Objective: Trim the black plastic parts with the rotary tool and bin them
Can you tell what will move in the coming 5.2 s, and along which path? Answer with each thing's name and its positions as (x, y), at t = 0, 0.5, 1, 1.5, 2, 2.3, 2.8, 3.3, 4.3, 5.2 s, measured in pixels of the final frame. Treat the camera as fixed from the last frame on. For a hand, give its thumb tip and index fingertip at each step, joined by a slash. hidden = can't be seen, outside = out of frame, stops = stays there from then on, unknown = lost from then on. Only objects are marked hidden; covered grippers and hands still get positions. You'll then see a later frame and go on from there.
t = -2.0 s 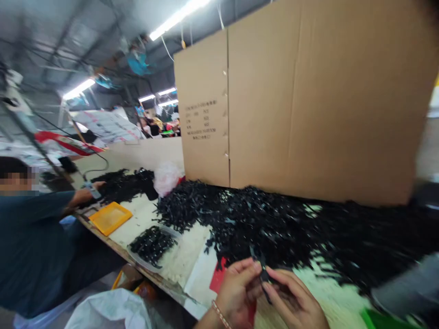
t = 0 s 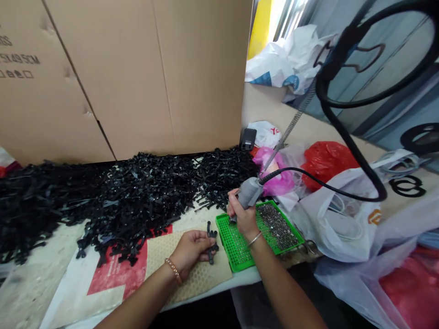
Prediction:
grey corded rotary tool: hidden (245, 196) (244, 195) (243, 197) (245, 197) (239, 199) (239, 199) (237, 199) (258, 193) (245, 199)

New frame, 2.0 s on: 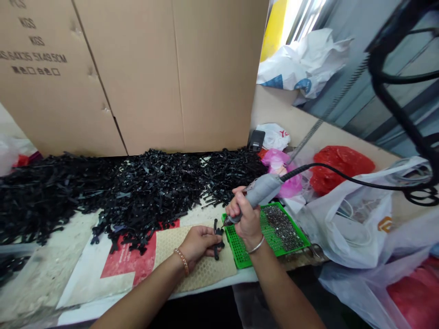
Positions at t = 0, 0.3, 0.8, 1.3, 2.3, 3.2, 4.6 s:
grey corded rotary tool: (255, 195) (249, 196) (248, 196) (247, 197) (268, 192) (253, 198) (254, 198)
right hand: (239, 191)/(237, 192) (231, 194)/(231, 194) (230, 195)/(231, 194) (229, 195)/(229, 195) (243, 193)/(244, 191) (237, 198)/(236, 198) (237, 198)/(238, 198)

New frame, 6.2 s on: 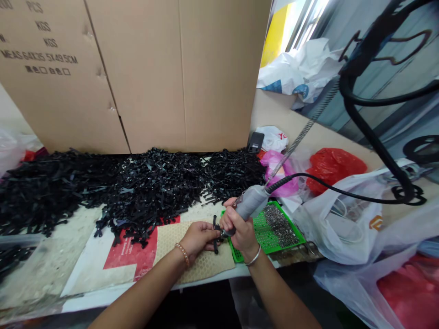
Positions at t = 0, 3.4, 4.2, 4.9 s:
grey corded rotary tool: (247, 205) (243, 187) (261, 198) (258, 199)
right hand: (228, 208)/(228, 206) (219, 199)/(232, 179) (236, 202)/(241, 185) (240, 199)/(240, 197)

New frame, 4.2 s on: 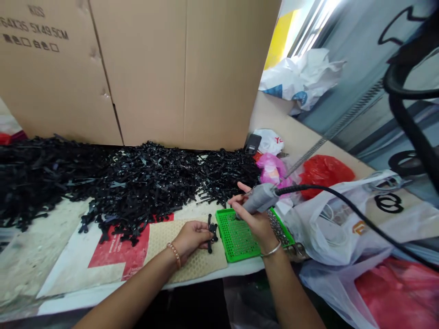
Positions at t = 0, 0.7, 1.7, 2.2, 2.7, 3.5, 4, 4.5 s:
grey corded rotary tool: (258, 199) (255, 201) (250, 199) (267, 202) (247, 202) (248, 203) (246, 205) (245, 206)
right hand: (234, 202)/(238, 184) (237, 199)/(236, 197) (232, 199)/(233, 199) (246, 196)/(243, 193) (228, 201)/(228, 198) (227, 203)/(227, 199) (225, 205)/(225, 201) (223, 205)/(224, 202)

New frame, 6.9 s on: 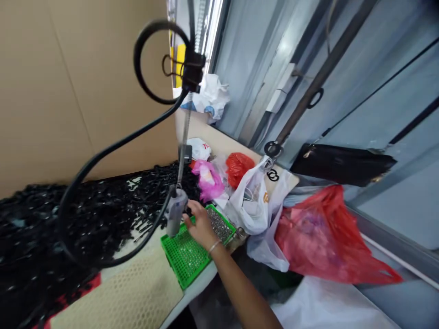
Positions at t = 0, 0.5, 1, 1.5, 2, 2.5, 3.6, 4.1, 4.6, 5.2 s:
right hand: (184, 215)/(182, 203) (174, 202)/(172, 201) unknown

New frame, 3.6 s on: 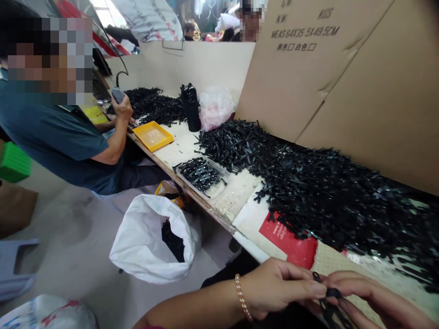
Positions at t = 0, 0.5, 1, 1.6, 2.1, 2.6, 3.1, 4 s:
black plastic linkage part: (328, 300) outside outside outside outside outside outside outside
left hand: (335, 292)/(338, 305) outside outside outside outside outside outside outside/(358, 323)

